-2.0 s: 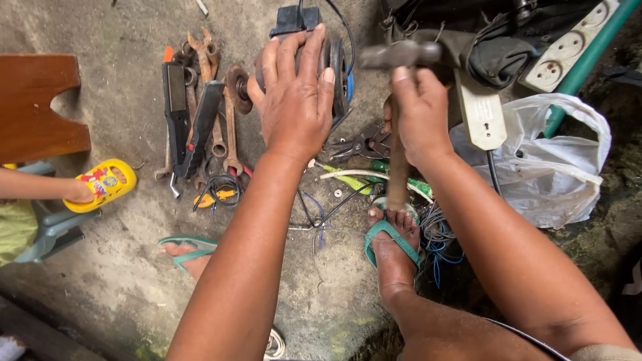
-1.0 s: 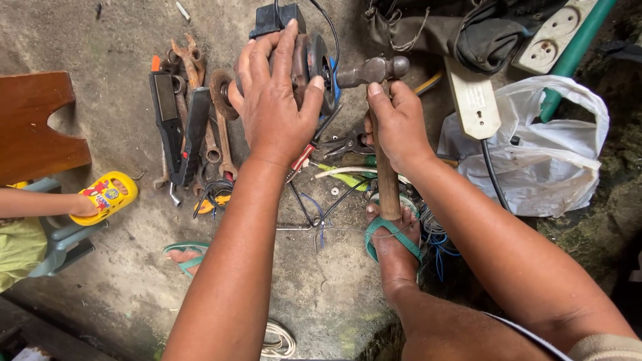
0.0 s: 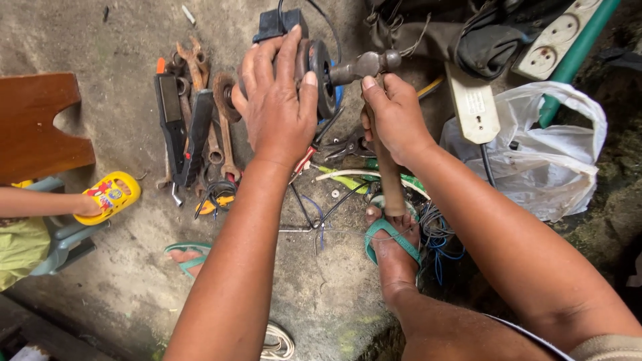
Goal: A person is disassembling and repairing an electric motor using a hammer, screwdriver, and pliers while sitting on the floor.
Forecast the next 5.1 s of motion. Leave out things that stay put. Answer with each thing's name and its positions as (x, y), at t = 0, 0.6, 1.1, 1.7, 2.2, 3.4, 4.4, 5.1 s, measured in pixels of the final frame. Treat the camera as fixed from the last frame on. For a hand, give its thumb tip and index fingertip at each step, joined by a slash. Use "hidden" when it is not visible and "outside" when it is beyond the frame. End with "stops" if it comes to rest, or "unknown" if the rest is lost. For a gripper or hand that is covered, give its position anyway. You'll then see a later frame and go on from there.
wooden-handled ball-peen hammer: (381, 123) (378, 128) (388, 191) (354, 219) (365, 205) stops
left hand: (309, 79)/(297, 33) (310, 79)/(295, 32) (315, 70)/(297, 33) (321, 83)/(292, 30) (308, 95)/(287, 34) (303, 90)/(284, 34) (307, 107)/(282, 39) (286, 85)/(278, 42)
right hand: (367, 81)/(368, 98) (368, 85)/(366, 100) (370, 177)/(374, 161) (354, 192)/(359, 195) (420, 126)/(427, 123) (330, 83)/(335, 88) (332, 89)/(334, 86) (359, 163)/(357, 168)

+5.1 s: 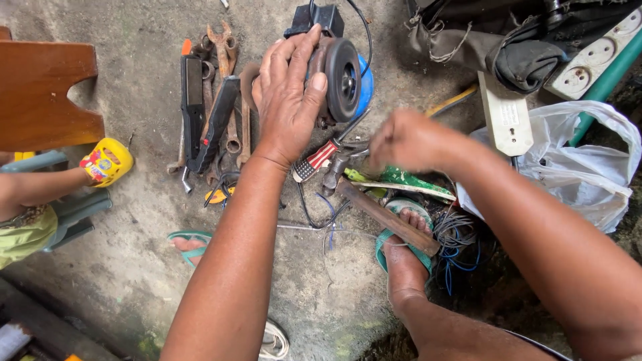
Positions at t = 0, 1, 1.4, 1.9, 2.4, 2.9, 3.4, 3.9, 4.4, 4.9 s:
small metal screw: hidden (376, 149) (388, 140) (383, 133) (378, 126) (373, 119) (363, 82) (353, 79) (349, 78) (345, 73)
left hand: (322, 77)/(317, 34) (327, 84)/(318, 37) (325, 82)/(319, 38) (326, 84)/(318, 39) (322, 85)/(314, 38) (341, 97)/(317, 38) (337, 90)/(318, 33) (334, 82)/(319, 32) (331, 81)/(318, 33) (329, 83)/(313, 32)
right hand: (379, 165)/(376, 170) (386, 152)/(374, 150) (397, 143)/(389, 140) (395, 129)/(395, 127) (401, 108)/(407, 115) (375, 127)/(377, 120) (369, 90)/(367, 81) (360, 87)/(357, 79) (357, 87)/(355, 83) (351, 78)/(351, 78)

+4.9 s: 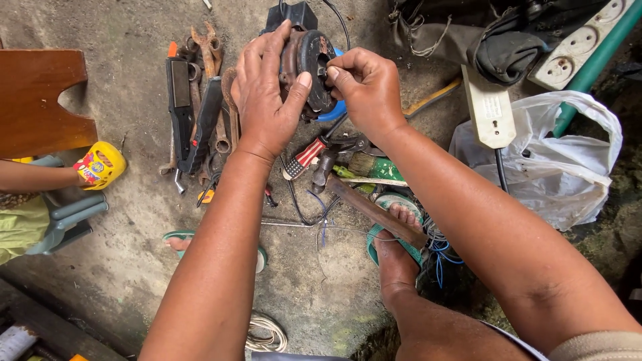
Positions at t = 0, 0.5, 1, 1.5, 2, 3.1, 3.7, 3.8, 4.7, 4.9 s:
rusty electric motor: (299, 65) (299, 66) (298, 66) (297, 68) (297, 68) (300, 71) (298, 70) (299, 72) (270, 109) (262, 120)
small metal screw: (325, 68) (326, 67) (328, 67) (329, 72) (328, 73) (327, 76) (328, 74) (329, 75) (295, 100) (287, 114)
left hand: (308, 79)/(288, 28) (310, 82)/(290, 28) (310, 82)/(288, 29) (311, 81)/(288, 28) (310, 81)/(289, 28) (312, 83)/(288, 32) (310, 87)/(289, 33) (323, 95)/(289, 34) (282, 134)/(235, 97) (266, 147)/(229, 104)
right hand: (331, 73)/(330, 73) (332, 71)/(329, 75) (333, 73)/(335, 75) (337, 75)/(335, 73) (335, 78)/(333, 76) (333, 78)/(332, 75) (336, 78)/(335, 73) (339, 75)/(340, 72) (303, 103)/(303, 100) (295, 118)/(293, 116)

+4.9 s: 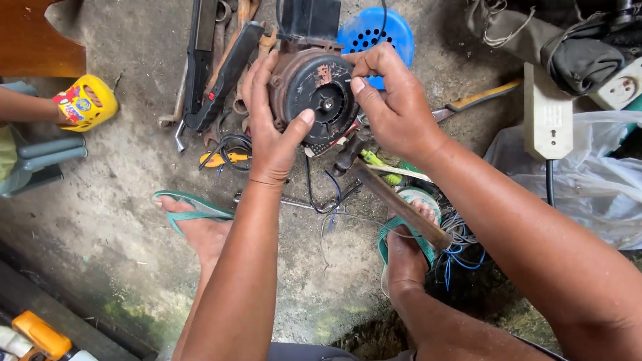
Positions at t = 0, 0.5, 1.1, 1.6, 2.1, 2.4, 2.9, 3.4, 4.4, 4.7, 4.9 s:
rusty electric motor: (311, 82) (329, 61) (345, 47) (341, 47) (335, 49) stops
screwdriver with American flag handle: (331, 143) (331, 143) (331, 143) (331, 143) (331, 143) (331, 143) (331, 143) (425, 152) (503, 57) stops
small metal screw: (350, 79) (369, 59) (368, 60) (365, 62) (361, 64) hidden hidden hidden hidden hidden hidden
left hand: (312, 115)/(274, 56) (332, 82)/(289, 29) (349, 68)/(307, 5) (355, 84)/(361, 57) (359, 76)/(358, 60) (360, 68)/(357, 58) (358, 70)/(357, 70) (361, 70)/(358, 76) (365, 67)/(363, 73) stops
right hand: (357, 85)/(358, 82) (374, 66)/(376, 60) (376, 64)/(382, 61) (373, 68)/(377, 64) (372, 68)/(369, 62) (380, 73)/(365, 63) (331, 161)/(321, 147) (416, 160)/(432, 124) (548, 61)/(598, 35) (545, 64)/(598, 30) (546, 63)/(600, 27)

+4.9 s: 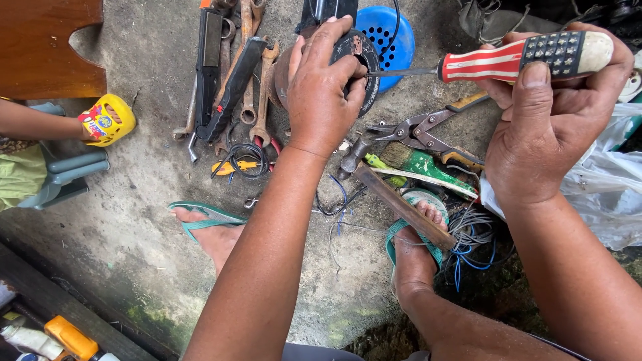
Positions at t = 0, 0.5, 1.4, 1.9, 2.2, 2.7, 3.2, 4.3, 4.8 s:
screwdriver with American flag handle: (492, 62) (478, 80) (489, 69) (486, 67) (485, 66) (486, 67) (486, 68) (461, 66) (493, 70)
left hand: (360, 76)/(359, 82) (362, 76)/(362, 81) (370, 85)/(372, 82) (368, 82)/(371, 81) (367, 82)/(370, 81) (365, 81)/(369, 82) (372, 81)/(375, 71) (370, 84)/(374, 47) (355, 83)/(354, 69)
right hand: (535, 68)/(584, 33) (494, 97)/(564, 47) (528, 79)/(580, 37) (521, 77)/(574, 34) (516, 77)/(573, 32) (512, 78)/(565, 40) (517, 80)/(564, 48) (485, 78)/(518, 34) (532, 81)/(566, 46)

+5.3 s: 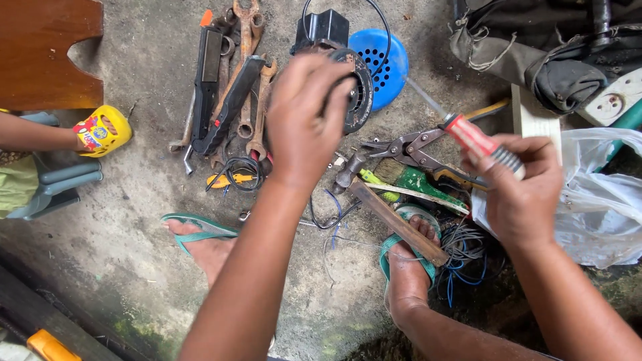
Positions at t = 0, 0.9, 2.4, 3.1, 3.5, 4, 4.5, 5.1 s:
rusty electric motor: (326, 80) (325, 90) (322, 89) (341, 90) (353, 80) (358, 75) (361, 76) (355, 67)
screwdriver with American flag handle: (469, 134) (382, 203) (407, 162) (407, 162) (425, 145) (442, 143) stops
left hand: (348, 81)/(350, 68) (342, 159)/(307, 86) (352, 140)/(318, 56) (365, 142)/(368, 52) (376, 128)/(378, 33) (394, 110)/(387, 28) (388, 125)/(392, 30) (391, 116)/(386, 29)
right hand: (484, 164)/(515, 149) (395, 236)/(397, 201) (351, 140)/(325, 52) (390, 143)/(374, 58) (415, 150)/(416, 128) (370, 212)/(368, 192) (383, 201)/(389, 186) (370, 189)/(367, 171)

